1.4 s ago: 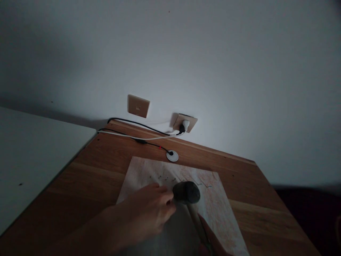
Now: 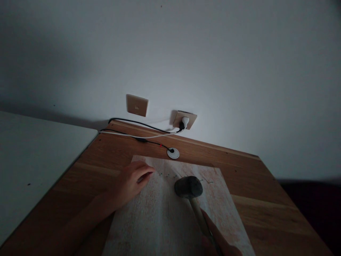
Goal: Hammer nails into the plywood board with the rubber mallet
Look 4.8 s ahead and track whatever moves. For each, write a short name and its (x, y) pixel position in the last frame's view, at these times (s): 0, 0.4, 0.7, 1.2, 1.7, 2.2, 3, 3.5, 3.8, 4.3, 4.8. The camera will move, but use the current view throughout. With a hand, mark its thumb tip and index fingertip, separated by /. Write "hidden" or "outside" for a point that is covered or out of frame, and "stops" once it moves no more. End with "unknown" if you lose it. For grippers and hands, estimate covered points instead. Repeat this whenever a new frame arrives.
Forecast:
black rubber mallet: hidden hidden hidden (170, 180) (167, 180) (172, 179) (179, 178) (167, 184) (166, 184) (174, 179) (166, 184)
left hand: (148, 173)/(154, 174) (150, 172)/(153, 177) (149, 174)/(156, 167) (148, 176)/(155, 163) (147, 176)/(154, 161) (148, 176)/(155, 163) (149, 175)/(156, 163) (146, 175)/(155, 161) stops

